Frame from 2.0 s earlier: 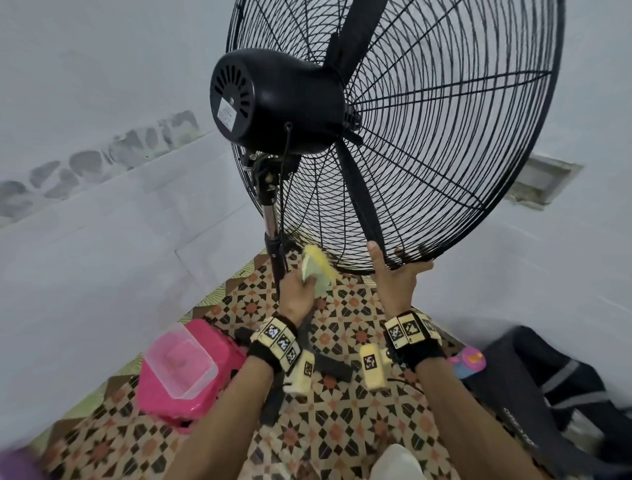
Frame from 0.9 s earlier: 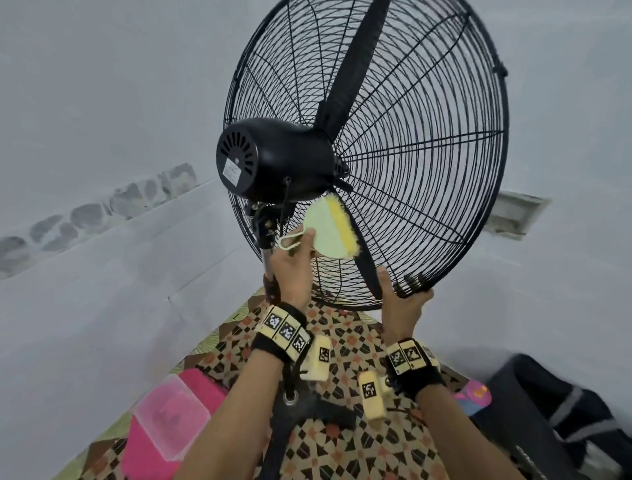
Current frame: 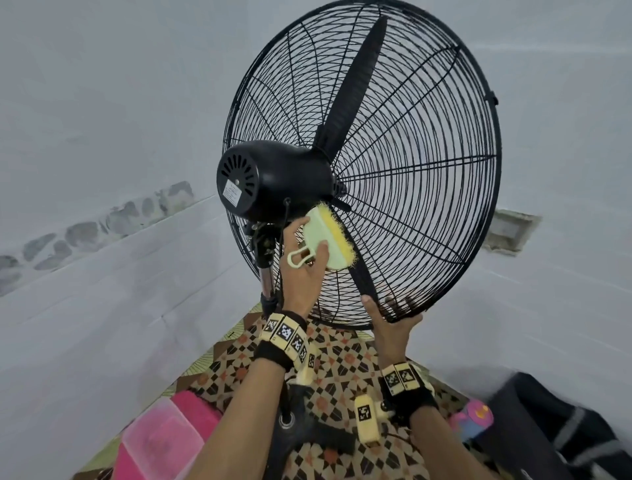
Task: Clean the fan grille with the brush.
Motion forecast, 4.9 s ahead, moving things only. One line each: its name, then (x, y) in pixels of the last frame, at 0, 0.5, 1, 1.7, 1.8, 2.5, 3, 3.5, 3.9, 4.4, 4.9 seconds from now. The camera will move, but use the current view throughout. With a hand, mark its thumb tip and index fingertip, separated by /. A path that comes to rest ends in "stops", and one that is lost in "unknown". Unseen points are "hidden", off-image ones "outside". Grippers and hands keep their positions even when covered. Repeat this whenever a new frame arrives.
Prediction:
pale green brush with yellow bristles: (327, 239) (331, 237) (315, 248) (324, 245) (307, 253) (313, 260) (307, 268) (332, 265) (337, 270) (336, 283) (315, 296)
left hand: (322, 241)/(308, 220) (321, 234)/(323, 235) (307, 245)/(306, 245) (316, 245)/(312, 248) (305, 251)/(305, 252) (308, 258)/(307, 258) (308, 270)/(304, 265) (326, 275)/(322, 269) (331, 283)/(326, 279) (326, 293)/(324, 289) (311, 304)/(309, 299)
right hand: (363, 296)/(413, 298) (363, 298)/(414, 303) (364, 296)/(412, 305) (363, 298)/(418, 312) (364, 298)/(419, 312) (363, 297)/(415, 308) (364, 299)/(417, 311) (362, 297)/(415, 310) (363, 296)/(416, 312) (388, 291)/(422, 312) (391, 293)/(419, 306)

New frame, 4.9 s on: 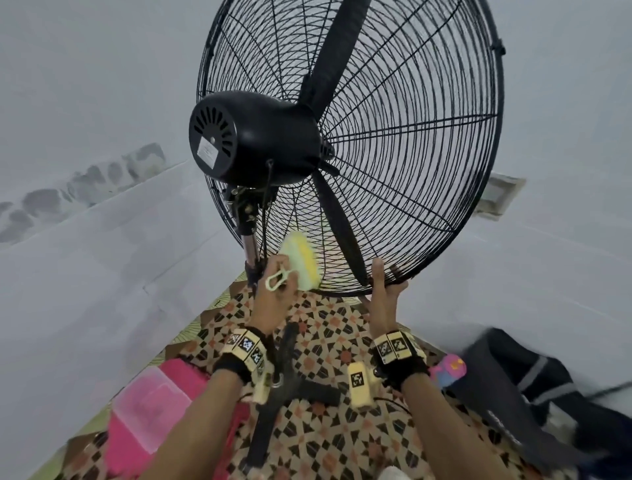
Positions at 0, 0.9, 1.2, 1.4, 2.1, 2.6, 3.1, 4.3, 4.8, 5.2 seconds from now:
pale green brush with yellow bristles: (299, 263) (331, 263) (313, 271) (336, 268) (356, 273) (321, 288) (297, 282) (316, 301) (322, 306) (348, 298)
black pedestal fan: (317, 147) (320, 144) (320, 144) (321, 144) (325, 144) (326, 145) (329, 146) stops
left hand: (295, 271)/(293, 266) (325, 276)/(326, 270) (317, 277)/(309, 275) (327, 281)/(322, 275) (352, 277)/(338, 248) (320, 297)/(306, 277) (304, 307)/(289, 276) (322, 322)/(301, 298) (331, 321)/(311, 308) (350, 321)/(330, 304)
right hand: (377, 258)/(404, 270) (379, 267)/(387, 255) (377, 267)/(375, 259) (378, 268)/(374, 258) (383, 268)/(383, 253) (382, 267)/(384, 253) (382, 268)/(385, 250) (383, 268)/(384, 253) (387, 267)/(386, 251) (394, 263)/(383, 251)

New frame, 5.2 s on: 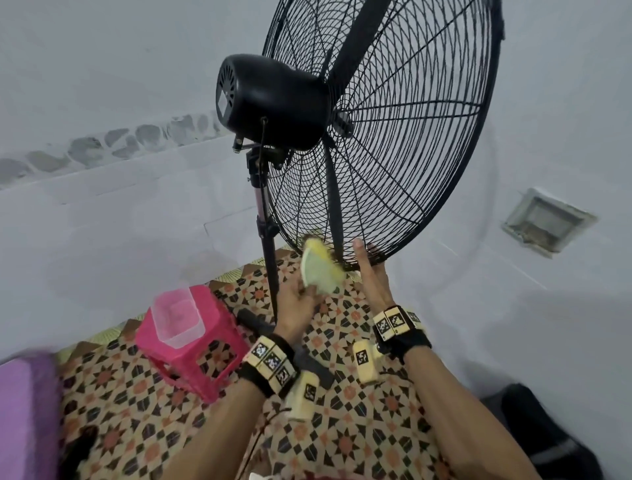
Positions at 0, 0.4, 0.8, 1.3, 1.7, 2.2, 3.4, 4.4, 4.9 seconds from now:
pale green brush with yellow bristles: (320, 266) (337, 264) (328, 263) (332, 245) (316, 217) (321, 188) (319, 201) (310, 194) (327, 231)
left hand: (313, 285)/(304, 266) (330, 284)/(324, 265) (327, 274)/(321, 258) (322, 247)/(321, 234) (315, 215)/(313, 214) (310, 188)/(305, 184) (311, 198)/(313, 172) (300, 196)/(296, 169) (319, 235)/(318, 205)
right hand: (356, 240)/(366, 234) (361, 237)/(374, 239) (371, 232)/(378, 236) (354, 240)/(352, 261) (344, 229)/(325, 243) (374, 221)/(407, 232) (373, 223)/(411, 233) (364, 231)/(379, 229) (368, 233)/(388, 229)

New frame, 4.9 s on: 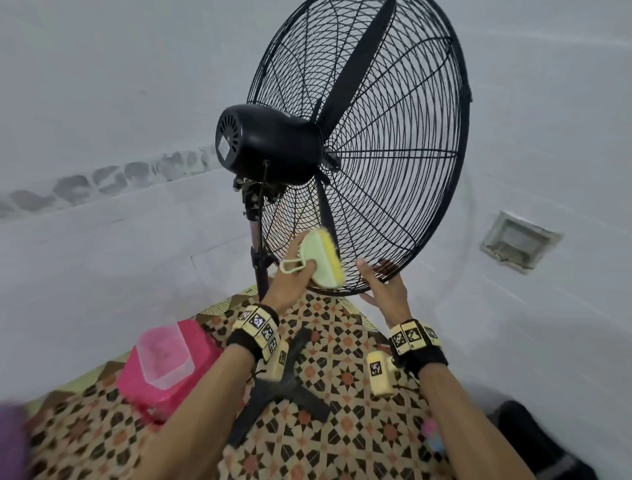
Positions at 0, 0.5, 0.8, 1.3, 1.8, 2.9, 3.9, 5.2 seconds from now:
pale green brush with yellow bristles: (321, 259) (327, 283) (326, 286) (331, 304) (324, 297) (314, 292) (323, 209) (318, 191)
left hand: (314, 263)/(312, 235) (318, 281)/(318, 253) (323, 288)/(317, 259) (333, 309)/(332, 289) (348, 317)/(325, 316) (338, 307)/(311, 311) (327, 217)/(316, 211) (306, 192)/(308, 195)
right hand: (360, 260)/(377, 254) (359, 262)/(376, 256) (357, 262)/(377, 253) (355, 268)/(377, 256) (360, 266)/(382, 251) (365, 264)/(382, 251) (382, 237)/(409, 227) (393, 208)/(421, 216)

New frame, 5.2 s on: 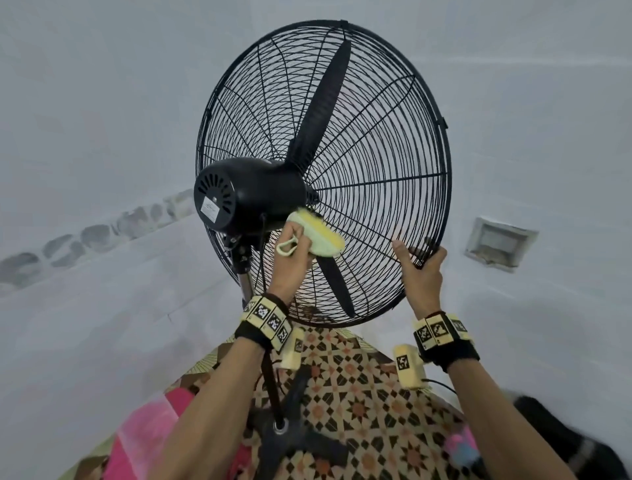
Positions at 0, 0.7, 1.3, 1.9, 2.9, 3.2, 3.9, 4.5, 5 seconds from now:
pale green brush with yellow bristles: (315, 234) (312, 253) (310, 259) (333, 241) (338, 281) (351, 259) (358, 258) (355, 300) (348, 310)
black pedestal fan: (303, 194) (307, 195) (307, 194) (303, 195) (312, 196) (309, 196) (309, 196) (319, 198) (320, 198)
left hand: (303, 236)/(305, 239) (302, 249)/(305, 253) (303, 262)/(302, 267) (326, 248)/(324, 250) (331, 286)/(329, 289) (347, 267)/(343, 273) (353, 265)/(354, 271) (346, 305)/(348, 304) (341, 310)/(349, 306)
right hand: (398, 241)/(422, 242) (401, 243)/(426, 243) (401, 244)/(426, 244) (396, 246)/(422, 245) (417, 244)/(425, 247) (413, 242)/(422, 247) (415, 246)/(420, 249) (423, 247)/(424, 253) (426, 249)/(419, 255)

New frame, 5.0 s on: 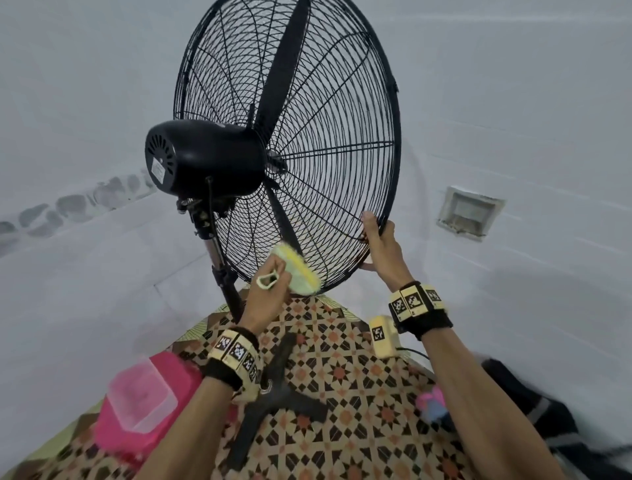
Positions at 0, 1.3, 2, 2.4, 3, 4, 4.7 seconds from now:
pale green brush with yellow bristles: (295, 270) (345, 256) (310, 300) (307, 299) (337, 259) (279, 195) (296, 201)
black pedestal fan: (267, 160) (285, 163) (292, 162) (290, 162) (284, 162) (262, 154) (266, 156)
left hand: (290, 270)/(295, 266) (361, 281)/(352, 281) (327, 320)/(321, 323) (320, 319)/(315, 320) (348, 288)/(342, 290) (247, 184)/(254, 175) (272, 197)/(270, 182)
right hand: (367, 210)/(370, 218) (377, 217)/(367, 227) (377, 218)/(367, 228) (378, 218)/(368, 226) (376, 217)/(367, 225) (378, 157)/(376, 170) (380, 161)/(378, 174)

